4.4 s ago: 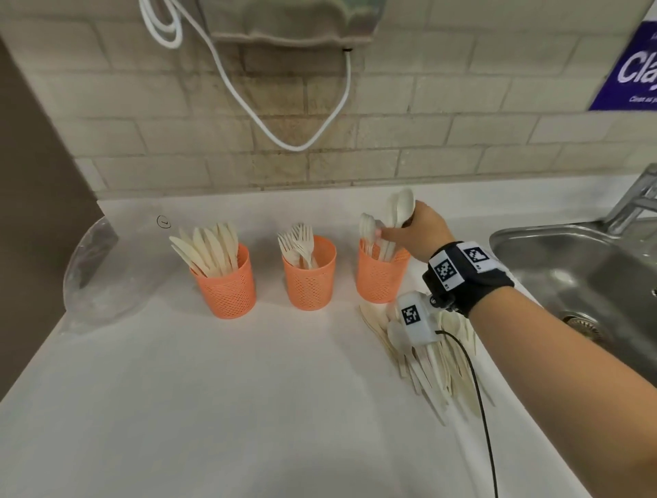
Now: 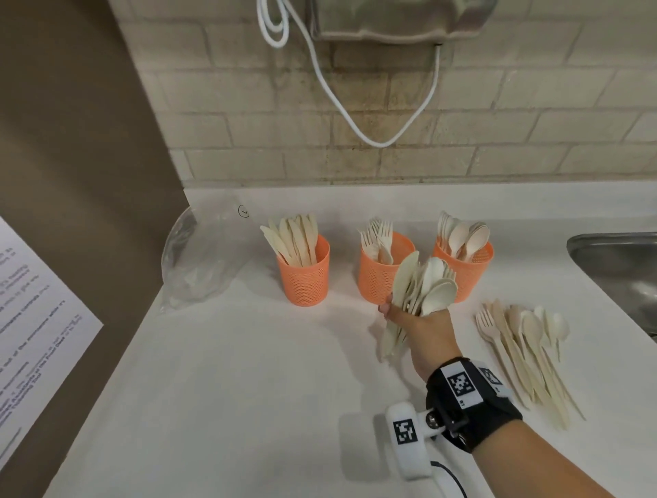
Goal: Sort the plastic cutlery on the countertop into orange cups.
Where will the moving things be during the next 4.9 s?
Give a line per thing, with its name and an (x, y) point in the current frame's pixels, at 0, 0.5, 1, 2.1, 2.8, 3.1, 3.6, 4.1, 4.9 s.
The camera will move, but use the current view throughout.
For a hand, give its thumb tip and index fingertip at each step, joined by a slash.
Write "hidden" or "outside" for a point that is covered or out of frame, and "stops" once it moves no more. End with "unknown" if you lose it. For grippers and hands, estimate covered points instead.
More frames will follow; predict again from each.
bundle of cream plastic cutlery: hidden hidden (385, 307) (351, 288) (335, 279) (335, 277) (330, 281) (331, 284) (343, 287)
bunch of plastic knives: hidden hidden hidden (379, 265) (360, 280) (364, 280) (402, 242) (406, 268) (394, 268)

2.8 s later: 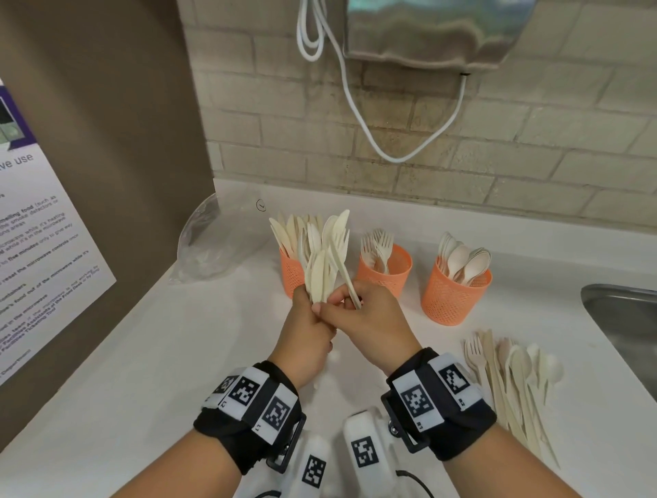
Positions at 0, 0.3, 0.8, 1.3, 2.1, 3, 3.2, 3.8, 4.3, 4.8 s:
bundle of cream plastic cutlery: (322, 273) (323, 271) (317, 274) (319, 277) (329, 282) (345, 295) (331, 288) (312, 282) stops
bunch of plastic knives: (345, 277) (348, 277) (388, 247) (391, 274) (378, 271) (372, 271) (370, 271) (352, 282) (349, 288) (395, 269)
left hand: (333, 310)/(332, 285) (341, 309)/(328, 281) (343, 293)/(325, 280) (336, 294)/(336, 286) (345, 304)/(344, 288) (364, 323)/(371, 328) (356, 304)/(359, 313) (334, 296)/(359, 293) (336, 297)/(354, 294) (334, 296)/(345, 299)
right hand: (318, 305)/(330, 308) (325, 299)/(330, 308) (377, 253)/(372, 263) (377, 263)/(360, 280) (339, 269)/(344, 268) (322, 293)/(320, 279) (332, 267)/(335, 267) (329, 319)/(332, 313) (340, 305)/(339, 317) (364, 274)/(368, 281)

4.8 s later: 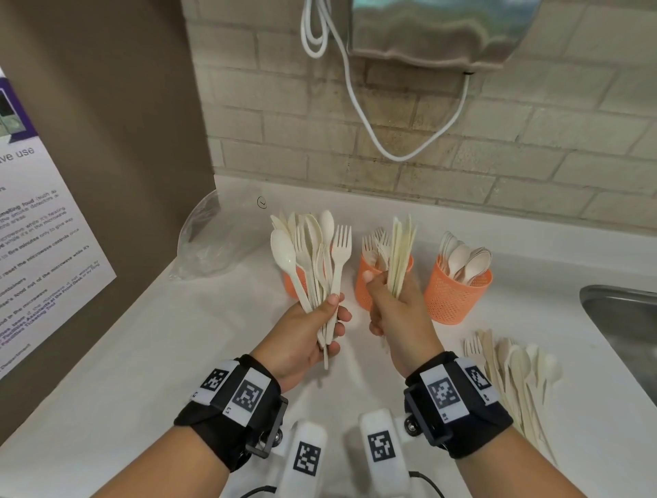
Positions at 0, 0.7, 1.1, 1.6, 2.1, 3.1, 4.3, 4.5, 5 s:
bundle of cream plastic cutlery: (313, 277) (329, 285) (329, 284) (318, 281) (267, 267) (246, 262) (244, 258) (245, 257) (255, 258)
bunch of plastic knives: (397, 267) (368, 266) (375, 265) (368, 267) (371, 247) hidden hidden hidden hidden
bunch of plastic forks: hidden hidden hidden hidden hidden hidden (315, 257) (311, 257) (290, 251)
left hand: (336, 294)/(346, 297) (339, 300)/(363, 317) (344, 305)/(358, 316) (340, 292)/(352, 294) (285, 277)/(293, 282) (258, 275)/(275, 279) (263, 276)/(266, 281) (260, 276)/(266, 280) (272, 286)/(285, 269)
right hand: (366, 272)/(370, 279) (337, 278)/(329, 279) (332, 284)/(334, 278) (336, 283)/(340, 287) (350, 245)/(349, 273) (263, 258)/(271, 270) (309, 243)/(303, 261) (290, 243)/(287, 263) (255, 266)/(262, 272)

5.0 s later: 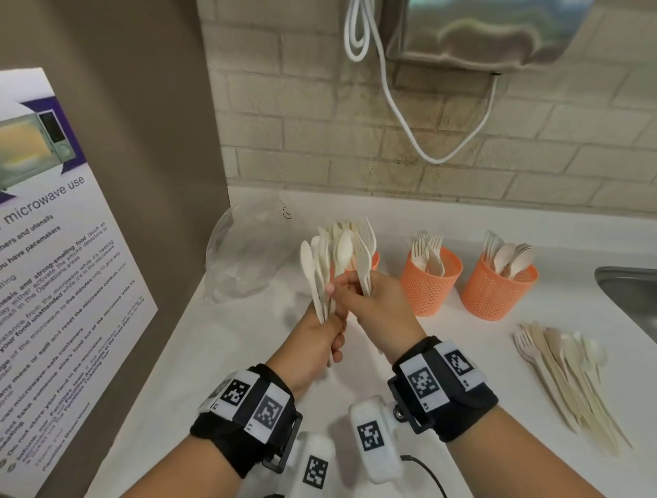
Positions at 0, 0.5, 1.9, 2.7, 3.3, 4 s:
bundle of cream plastic cutlery: (324, 277) (328, 280) (332, 275) (374, 280) (442, 295) (512, 304)
bunch of plastic forks: (363, 267) (360, 267) (402, 279) (469, 237) hidden hidden
left hand: (346, 305)/(356, 285) (345, 310)/(353, 298) (336, 299)/(347, 304) (381, 301)/(392, 305) (448, 311)/(466, 318) (512, 333)/(524, 326)
right hand: (329, 285)/(334, 291) (334, 289)/(337, 293) (386, 271)/(375, 295) (447, 245)/(457, 258) (447, 292)/(452, 304) (522, 282)/(498, 282)

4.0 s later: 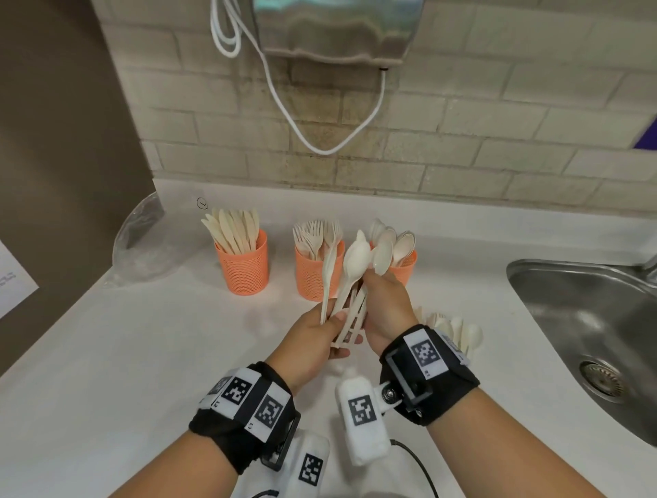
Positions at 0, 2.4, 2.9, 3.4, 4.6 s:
bundle of cream plastic cutlery: (351, 282) hidden (387, 246) stops

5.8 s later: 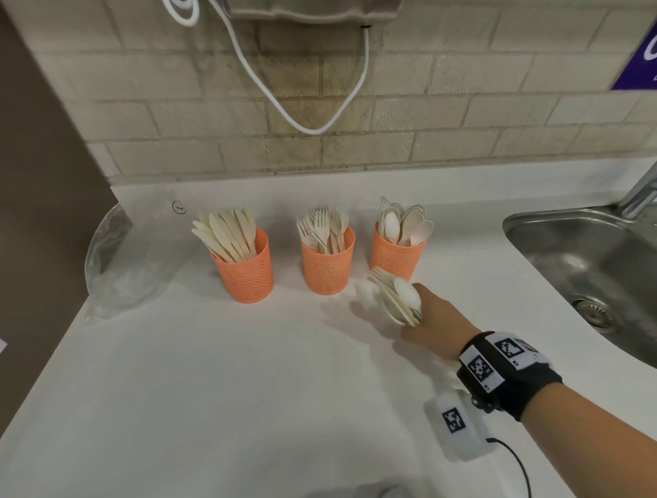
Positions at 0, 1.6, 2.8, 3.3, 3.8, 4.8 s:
bundle of cream and beige cutlery: hidden hidden (298, 303) (266, 312) (261, 305) (266, 311)

